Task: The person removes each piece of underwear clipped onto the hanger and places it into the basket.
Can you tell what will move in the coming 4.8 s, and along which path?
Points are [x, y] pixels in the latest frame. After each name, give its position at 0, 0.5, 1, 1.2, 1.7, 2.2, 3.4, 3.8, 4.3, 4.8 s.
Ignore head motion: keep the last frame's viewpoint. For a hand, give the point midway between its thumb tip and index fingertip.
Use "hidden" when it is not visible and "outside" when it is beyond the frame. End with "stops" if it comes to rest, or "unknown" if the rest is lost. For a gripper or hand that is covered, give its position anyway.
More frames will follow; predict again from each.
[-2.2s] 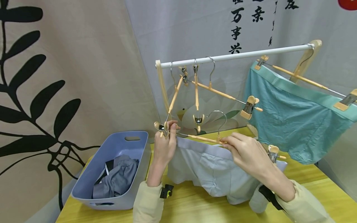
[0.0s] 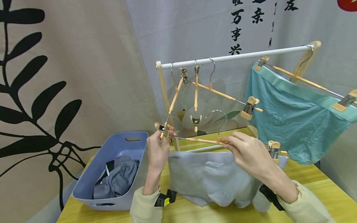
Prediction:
light gray underwear: [218, 178] [241, 195] [242, 196] [242, 196] [242, 196] [244, 198] [245, 193] stops
wooden clip hanger: [218, 142] [218, 143] [217, 145] [216, 145] [215, 147] [213, 148] [207, 148] stops
left hand: [171, 130] [171, 127] [174, 128] [183, 133] [200, 145] [198, 147] [192, 146] stops
right hand: [219, 145] [220, 146] [217, 147] [216, 147] [215, 148] [214, 150] [251, 144] stops

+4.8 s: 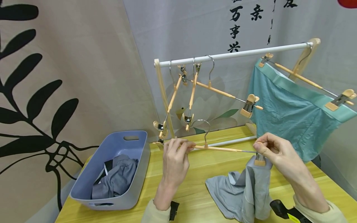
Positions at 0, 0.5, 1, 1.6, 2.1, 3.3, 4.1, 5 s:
light gray underwear: [244, 193] [246, 193] [246, 193] [241, 199] [241, 199] [241, 199] [245, 206] [246, 203]
wooden clip hanger: [206, 147] [206, 147] [206, 147] [206, 147] [205, 147] [213, 149] [215, 148] [217, 148]
left hand: [191, 146] [191, 146] [191, 145] [191, 146] [190, 146] [200, 149] [238, 188] [238, 197]
right hand: [250, 144] [250, 146] [250, 145] [251, 145] [247, 143] [218, 153] [220, 151] [222, 151]

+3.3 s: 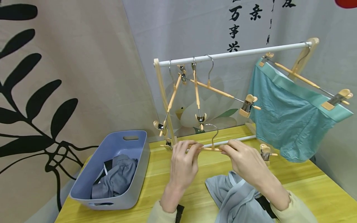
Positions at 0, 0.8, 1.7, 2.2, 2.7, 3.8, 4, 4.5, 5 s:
light gray underwear: [237, 199] [245, 205] [245, 201] [243, 200] [233, 191] [179, 160] [168, 155] [139, 148] [121, 150]
left hand: [199, 148] [238, 187] [237, 196] [236, 194] [223, 184] [169, 153] [157, 148] [125, 143] [104, 145]

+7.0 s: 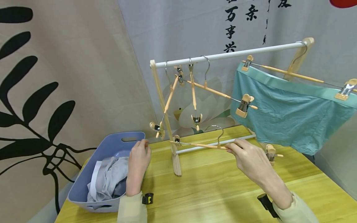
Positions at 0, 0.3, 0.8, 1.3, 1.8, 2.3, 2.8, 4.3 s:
wooden clip hanger: [219, 147] [219, 147] [223, 145] [230, 140] [244, 133] [253, 113] [255, 95] [228, 79]
left hand: [146, 144] [158, 138] [166, 126] stops
right hand: [222, 149] [223, 149] [228, 147] [234, 143] [244, 135] [255, 116] [258, 98] [235, 81]

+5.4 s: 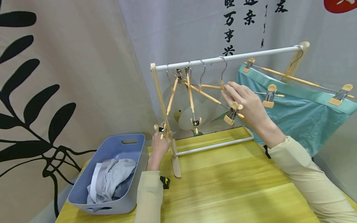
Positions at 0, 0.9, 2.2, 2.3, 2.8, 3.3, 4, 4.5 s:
teal underwear: [293, 115] [293, 115] [293, 115] [293, 115] [293, 115] [274, 116] [272, 114] [270, 113]
right hand: [224, 93] [227, 105] [280, 74] [283, 73] [288, 78] [288, 79] [288, 76] [289, 75]

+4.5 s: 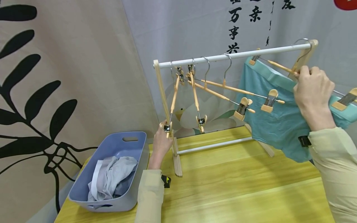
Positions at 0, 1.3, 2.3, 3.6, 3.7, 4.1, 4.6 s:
teal underwear: [289, 115] [274, 131] [256, 140] [233, 151] [232, 152] [227, 156] [225, 160]
wooden clip hanger: [294, 73] [272, 89] [252, 103] [231, 118] [230, 120] [225, 124] [220, 130]
right hand: [296, 74] [276, 92] [254, 106] [235, 122] [233, 122] [227, 125] [222, 131]

